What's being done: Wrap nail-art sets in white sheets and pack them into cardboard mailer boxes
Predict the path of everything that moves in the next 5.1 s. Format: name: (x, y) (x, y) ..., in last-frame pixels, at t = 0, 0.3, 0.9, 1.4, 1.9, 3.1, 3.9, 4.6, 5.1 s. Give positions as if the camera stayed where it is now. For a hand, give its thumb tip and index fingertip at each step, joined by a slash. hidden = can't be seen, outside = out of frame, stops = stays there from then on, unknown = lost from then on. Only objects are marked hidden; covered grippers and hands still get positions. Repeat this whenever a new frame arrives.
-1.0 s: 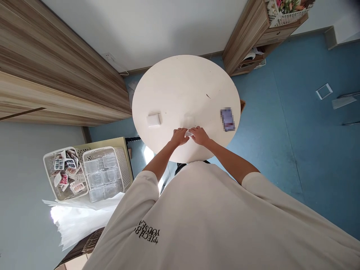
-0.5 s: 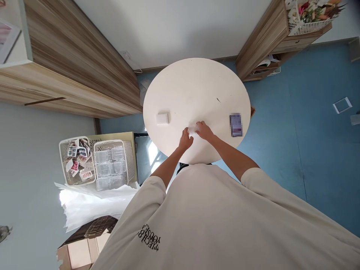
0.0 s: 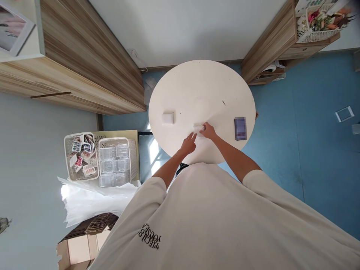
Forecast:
white wrapped nail-art set: (199, 128) (192, 124) (178, 117) stops
brown cardboard mailer box: hidden hidden hidden hidden hidden (108, 243) (97, 259) outside (173, 191)
left hand: (194, 144)/(196, 134) (178, 136)/(179, 126) (170, 134)/(172, 121) (168, 137)/(170, 125) (175, 159)/(172, 147) (118, 248)/(111, 245) outside/(104, 264) outside/(93, 267) (184, 210)/(180, 194)
right hand: (201, 132)/(202, 127) (195, 126)/(196, 123) (182, 118)/(183, 114) (183, 126)/(182, 123) (193, 148)/(191, 144) (120, 238)/(118, 238) (104, 251)/(103, 248) (105, 250)/(91, 246) (190, 191)/(179, 180)

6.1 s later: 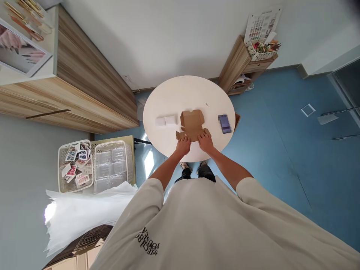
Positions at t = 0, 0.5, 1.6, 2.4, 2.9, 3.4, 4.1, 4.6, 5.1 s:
left hand: (191, 143)/(191, 139) (189, 143)/(188, 139) (193, 144)/(191, 135) (193, 142)/(190, 135) (192, 140)/(185, 133) (191, 140)/(185, 134) (184, 141)/(181, 132) (185, 139)/(186, 132) (189, 137)/(186, 135)
right hand: (199, 141)/(197, 136) (203, 136)/(205, 130) (206, 130)/(203, 127) (191, 121)/(190, 113) (193, 133)/(190, 121) (196, 140)/(192, 124) stops

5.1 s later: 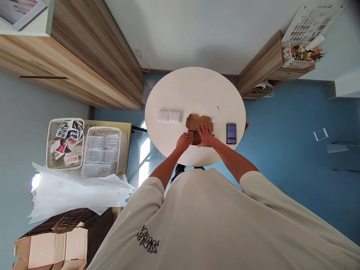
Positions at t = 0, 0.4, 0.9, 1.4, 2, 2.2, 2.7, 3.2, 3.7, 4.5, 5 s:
left hand: (190, 139)/(188, 136) (187, 139)/(187, 141) (189, 140)/(187, 137) (190, 145)/(194, 131) (190, 146)/(194, 132) (191, 146)/(194, 132) (191, 146)/(194, 132) (191, 146)/(194, 132) (191, 147)/(194, 132) (187, 137)/(189, 131) (177, 119)/(177, 113)
right hand: (196, 147)/(197, 126) (197, 148)/(197, 126) (196, 147)/(197, 127) (198, 145)/(199, 129) (211, 145)/(213, 140) (209, 143)/(209, 141) (207, 141)/(208, 142) (209, 134)/(208, 137) (183, 116)/(183, 112) (199, 144)/(199, 130) (199, 144)/(199, 130)

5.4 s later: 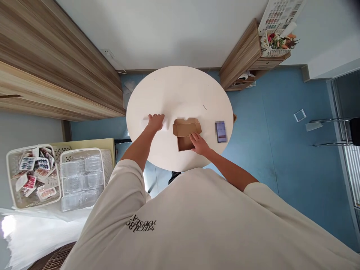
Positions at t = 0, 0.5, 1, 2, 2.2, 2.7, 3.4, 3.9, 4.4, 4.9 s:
white wrapped nail-art set: (164, 122) (185, 141) (190, 143) (191, 145) (191, 144) (190, 144) (193, 145) (195, 147) stops
white wrapped nail-art set: (148, 122) (148, 122) (148, 122) (148, 122) (148, 122) (149, 124) (184, 144) (188, 146) (187, 146) (188, 149)
left hand: (163, 125)/(163, 120) (181, 142)/(182, 138) (186, 143)/(186, 140) (178, 144)/(182, 140) (156, 135)/(155, 130) (149, 128)/(143, 129) (179, 144)/(180, 139) (183, 147)/(186, 141) (186, 152)/(191, 145) (179, 136)/(172, 129)

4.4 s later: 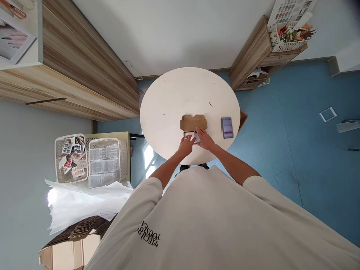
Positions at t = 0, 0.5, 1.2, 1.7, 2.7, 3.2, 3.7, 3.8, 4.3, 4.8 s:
brown cardboard mailer box: (193, 130) (194, 129) (195, 130) (195, 133) (196, 140) (197, 142) (196, 143) (196, 142) (195, 142) (193, 138)
left hand: (191, 145)/(196, 139) (184, 130)/(178, 124) (183, 125)/(183, 123) (181, 123)/(185, 126) (187, 135)/(188, 135) (188, 145)/(185, 139) (188, 147)/(186, 141) (188, 147)/(187, 141) (188, 147)/(186, 142) (187, 149)/(183, 135)
right hand: (194, 144)/(195, 128) (196, 144)/(195, 131) (205, 125)/(206, 120) (209, 124)/(204, 124) (207, 133)/(204, 134) (205, 142)/(208, 138) (205, 143)/(205, 140) (205, 142)/(205, 140) (204, 144)/(203, 139) (200, 149)/(202, 134)

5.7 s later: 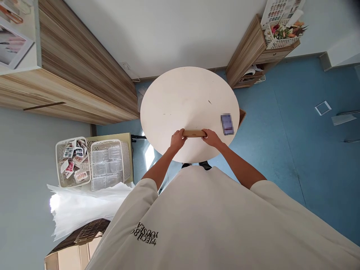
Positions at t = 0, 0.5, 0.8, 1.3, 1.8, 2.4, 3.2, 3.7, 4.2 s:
left hand: (186, 138)/(186, 131) (185, 138)/(185, 136) (185, 138)/(184, 137) (184, 138)/(184, 138) (184, 138)/(184, 137) (182, 139)/(183, 138) (182, 138)/(183, 137) (183, 137)/(185, 131) (183, 137)/(185, 130)

